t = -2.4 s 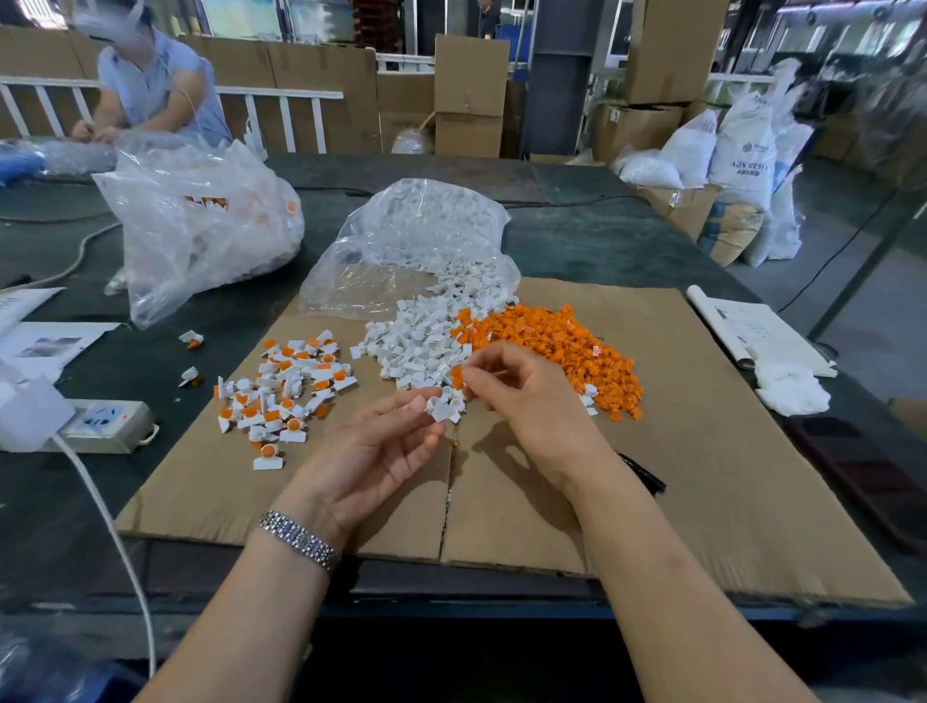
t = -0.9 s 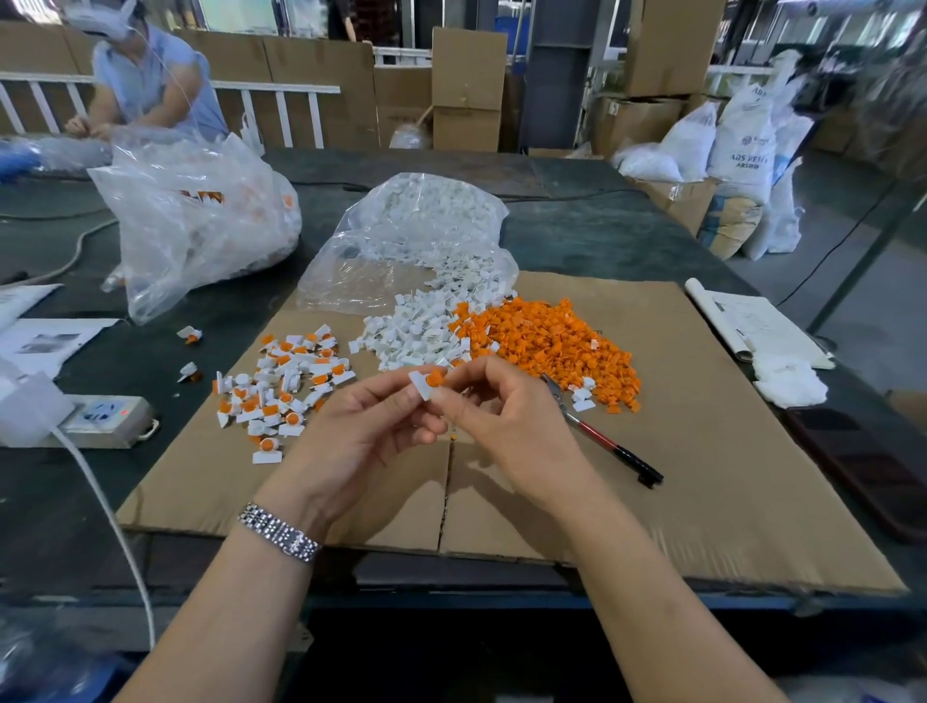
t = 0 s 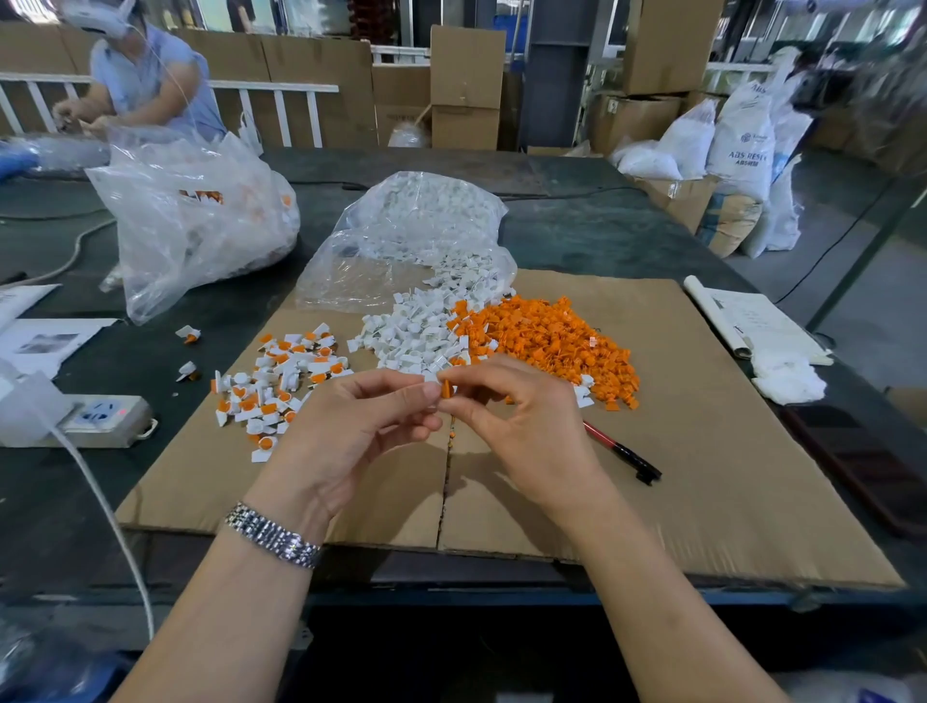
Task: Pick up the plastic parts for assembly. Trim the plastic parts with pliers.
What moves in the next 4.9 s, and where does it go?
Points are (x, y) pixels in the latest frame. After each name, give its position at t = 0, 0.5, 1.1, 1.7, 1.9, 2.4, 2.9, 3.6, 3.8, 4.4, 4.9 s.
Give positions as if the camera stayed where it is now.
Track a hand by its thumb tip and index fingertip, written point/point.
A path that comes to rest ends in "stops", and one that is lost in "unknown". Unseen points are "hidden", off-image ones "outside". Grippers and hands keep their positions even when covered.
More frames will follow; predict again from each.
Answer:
pliers with red and black handles: (597, 435) (560, 432) (491, 421) (460, 427) (462, 428) (498, 413) (565, 416) (598, 428) stops
small white and orange plastic part: (437, 386) (430, 383) (425, 359) (410, 357) (412, 360) (378, 370) (344, 399) (344, 399) (344, 399) (344, 399) hidden
small white and orange plastic part: hidden hidden hidden hidden hidden hidden (441, 394) (428, 389) (424, 387) (431, 368) (432, 371)
left hand: (436, 397)/(436, 391) (431, 393)/(428, 386) (426, 362)/(421, 361) (410, 360)/(407, 359) (414, 364)/(411, 364) (373, 369)/(374, 371) (452, 381)/(449, 377) (424, 401)/(425, 395) (426, 391)/(425, 388) (426, 376)/(434, 363) (434, 394)/(422, 376)
right hand: (445, 403)/(444, 372) (529, 429)/(578, 406) (479, 415)/(480, 433) (441, 413)/(441, 429) (427, 402)/(440, 426) (465, 418)/(485, 433) (536, 412)/(585, 405) (531, 393)/(513, 394) (487, 366)/(477, 366) (444, 364)/(441, 365) (445, 369)/(444, 372)

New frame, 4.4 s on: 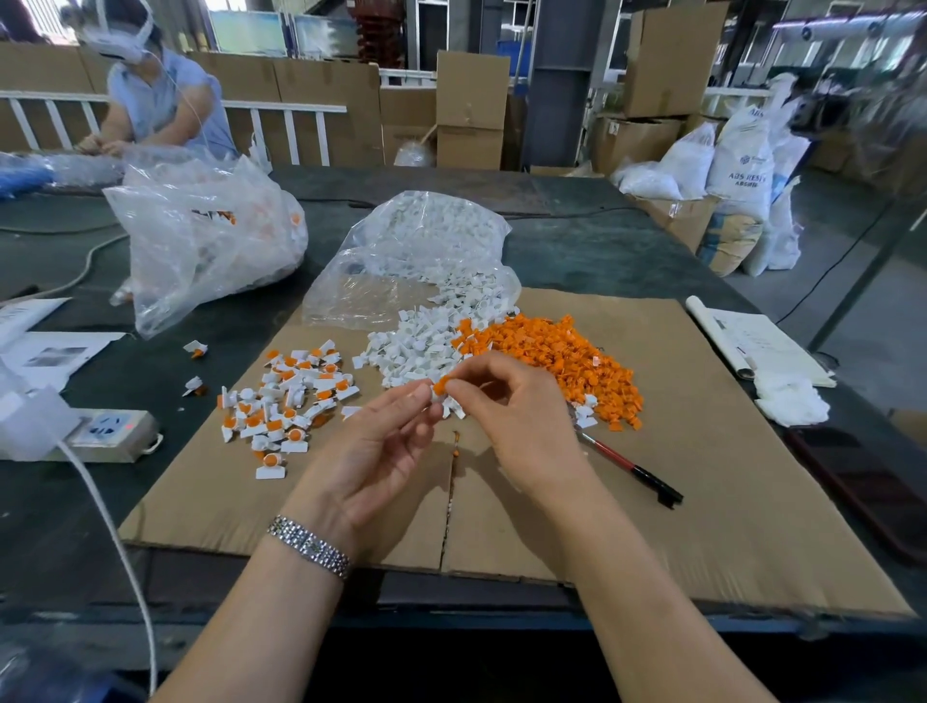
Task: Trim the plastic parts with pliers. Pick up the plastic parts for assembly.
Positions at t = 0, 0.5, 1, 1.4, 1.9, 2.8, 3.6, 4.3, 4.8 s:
pliers with red and black handles: (600, 448) (600, 448) (600, 448) (600, 448) (600, 448) (576, 451) (478, 441) (468, 445) (497, 426)
small white and orange plastic part: (436, 388) (438, 392) (438, 393) (447, 400) (452, 396) (440, 395) (424, 362) (418, 370) (410, 407)
left hand: (431, 396)/(440, 384) (440, 415)/(427, 397) (434, 419)/(440, 374) (444, 422)/(448, 379) (437, 399)/(454, 397) (447, 408)/(440, 401) (429, 366)/(412, 362) (418, 378)/(415, 376) (404, 408)/(408, 407)
right hand: (449, 385)/(446, 386) (450, 390)/(449, 393) (454, 412)/(448, 368) (455, 412)/(451, 384) (461, 414)/(464, 383) (544, 438)/(589, 411) (481, 436)/(457, 446) (437, 424)/(440, 441) (466, 431)/(493, 444)

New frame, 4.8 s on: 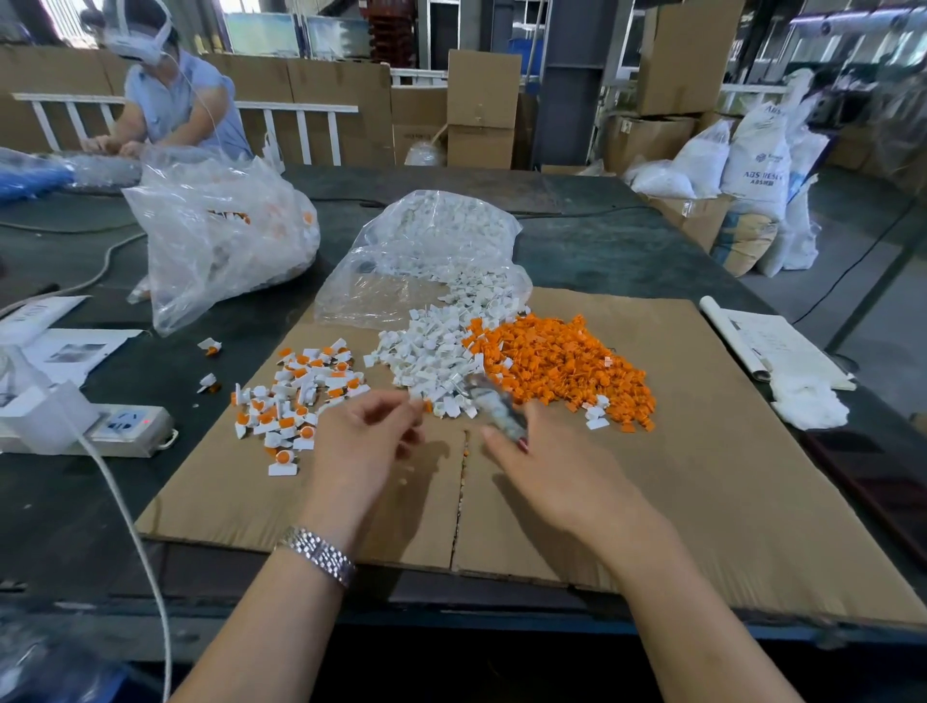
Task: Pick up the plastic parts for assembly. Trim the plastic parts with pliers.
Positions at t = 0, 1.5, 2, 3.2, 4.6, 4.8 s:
pliers with red and black handles: (510, 425) (609, 459) (609, 459) (609, 459) (578, 410) (524, 436)
small white and orange plastic part: hidden (463, 422) (455, 406) (449, 393) (439, 383) (434, 367)
left hand: (416, 406)/(420, 405) (462, 423)/(465, 402) (446, 419)/(451, 407) (443, 414)/(449, 386) (443, 391)/(446, 383) (439, 374)/(439, 366)
right hand: (479, 430)/(505, 442) (502, 407)/(499, 397) (479, 399)/(478, 394) (454, 410)/(464, 385) (567, 421)/(579, 443) (508, 435)/(501, 451)

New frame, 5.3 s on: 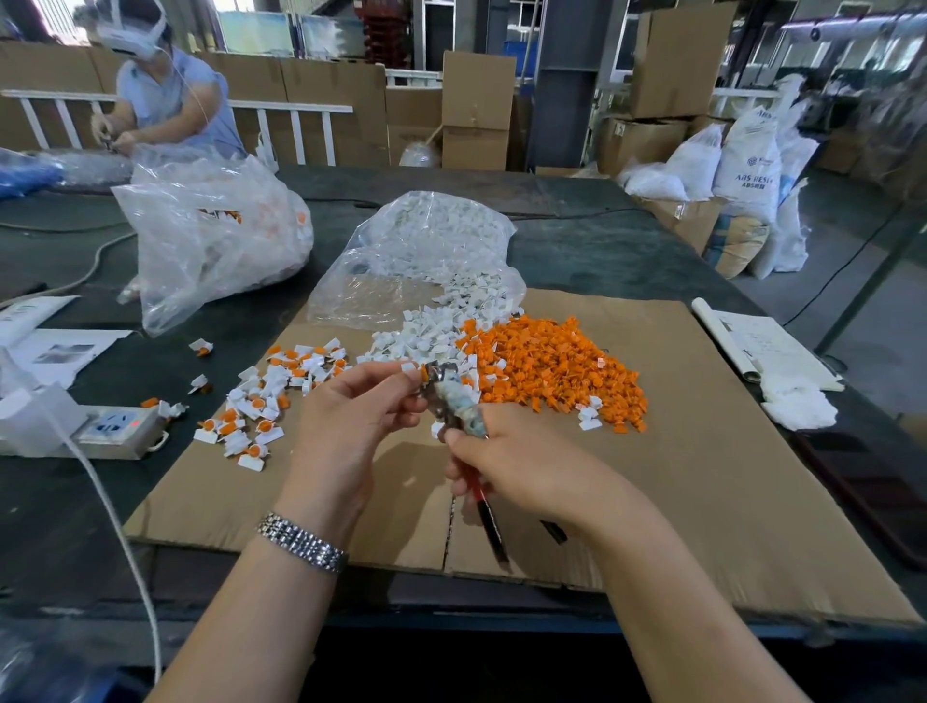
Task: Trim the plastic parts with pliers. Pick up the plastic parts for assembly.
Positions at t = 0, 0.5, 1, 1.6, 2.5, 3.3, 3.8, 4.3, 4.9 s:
pliers with red and black handles: (472, 446) (469, 434) (584, 440) (621, 455) (621, 455) (621, 455) (621, 455) (621, 455) (577, 437)
small white and orange plastic part: hidden hidden hidden (435, 414) (444, 405) (454, 399) (447, 397) (445, 404) (439, 392)
left hand: (416, 376)/(417, 373) (414, 383)/(416, 381) (387, 396)/(395, 384) (431, 422)/(437, 404) (440, 418)/(448, 393) (442, 411)/(458, 393) (444, 408)/(450, 398) (442, 419)/(449, 406) (439, 405)/(438, 390)
right hand: (446, 429)/(446, 447) (427, 421)/(452, 457) (557, 439)/(604, 430) (502, 399)/(491, 392) (456, 395)/(452, 394) (460, 412)/(456, 383) (455, 412)/(451, 384) (450, 421)/(447, 391) (571, 447)/(601, 448)

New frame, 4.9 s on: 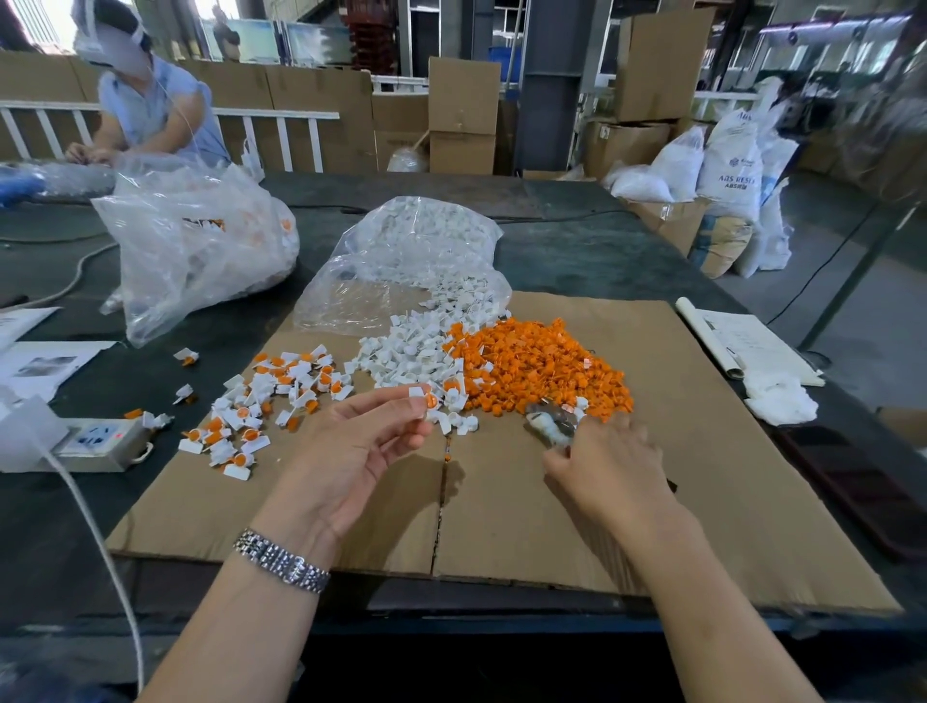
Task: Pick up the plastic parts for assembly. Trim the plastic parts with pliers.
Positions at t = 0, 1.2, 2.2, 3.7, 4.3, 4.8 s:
pliers with red and black handles: (562, 438) (434, 465) (553, 445) (606, 474) stops
small white and orange plastic part: (423, 396) (397, 383) (342, 410) hidden hidden hidden
small white and orange plastic part: hidden hidden hidden (431, 418) (443, 417) (440, 399)
left hand: (423, 409)/(423, 395) (392, 383)/(395, 382) (335, 401)/(338, 398) (429, 440)/(431, 410) (445, 428)/(440, 412) (432, 421)/(433, 393)
right hand: (557, 448)/(587, 448) (410, 441)/(413, 459) (528, 447)/(566, 418) (462, 399)/(461, 391) (448, 410)/(447, 413) (450, 405)/(447, 408)

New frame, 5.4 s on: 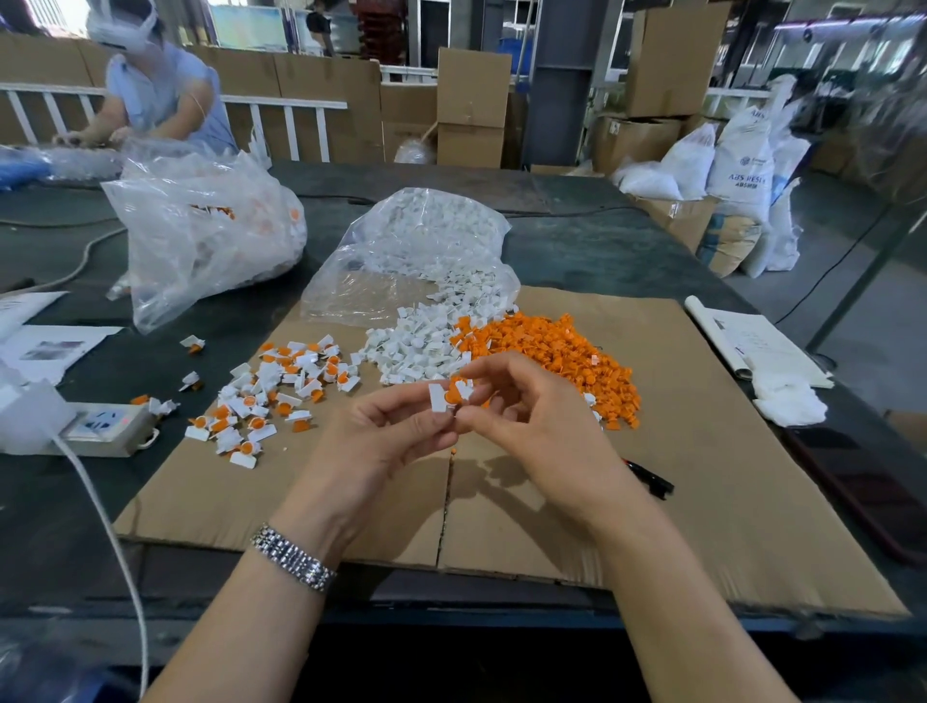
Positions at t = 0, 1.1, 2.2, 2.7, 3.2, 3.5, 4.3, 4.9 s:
pliers with red and black handles: (640, 474) (640, 474) (640, 474) (558, 428) (476, 435) (470, 434) (518, 447) (561, 450)
small white and orange plastic part: (448, 394) (450, 394) (445, 412) (434, 399) (408, 356) (405, 365) (350, 386) hidden
left hand: (444, 419)/(454, 391) (451, 409)/(461, 400) (451, 422)/(451, 417) (439, 405)/(439, 401) (410, 364)/(408, 360) (410, 372)/(405, 365) (343, 388)/(342, 380) (459, 410)/(447, 402)
right hand: (458, 411)/(459, 377) (461, 410)/(457, 383) (461, 424)/(453, 397) (553, 442)/(575, 443) (457, 418)/(464, 449) (445, 422)/(454, 453) (487, 458)/(512, 451) (520, 402)/(538, 403)

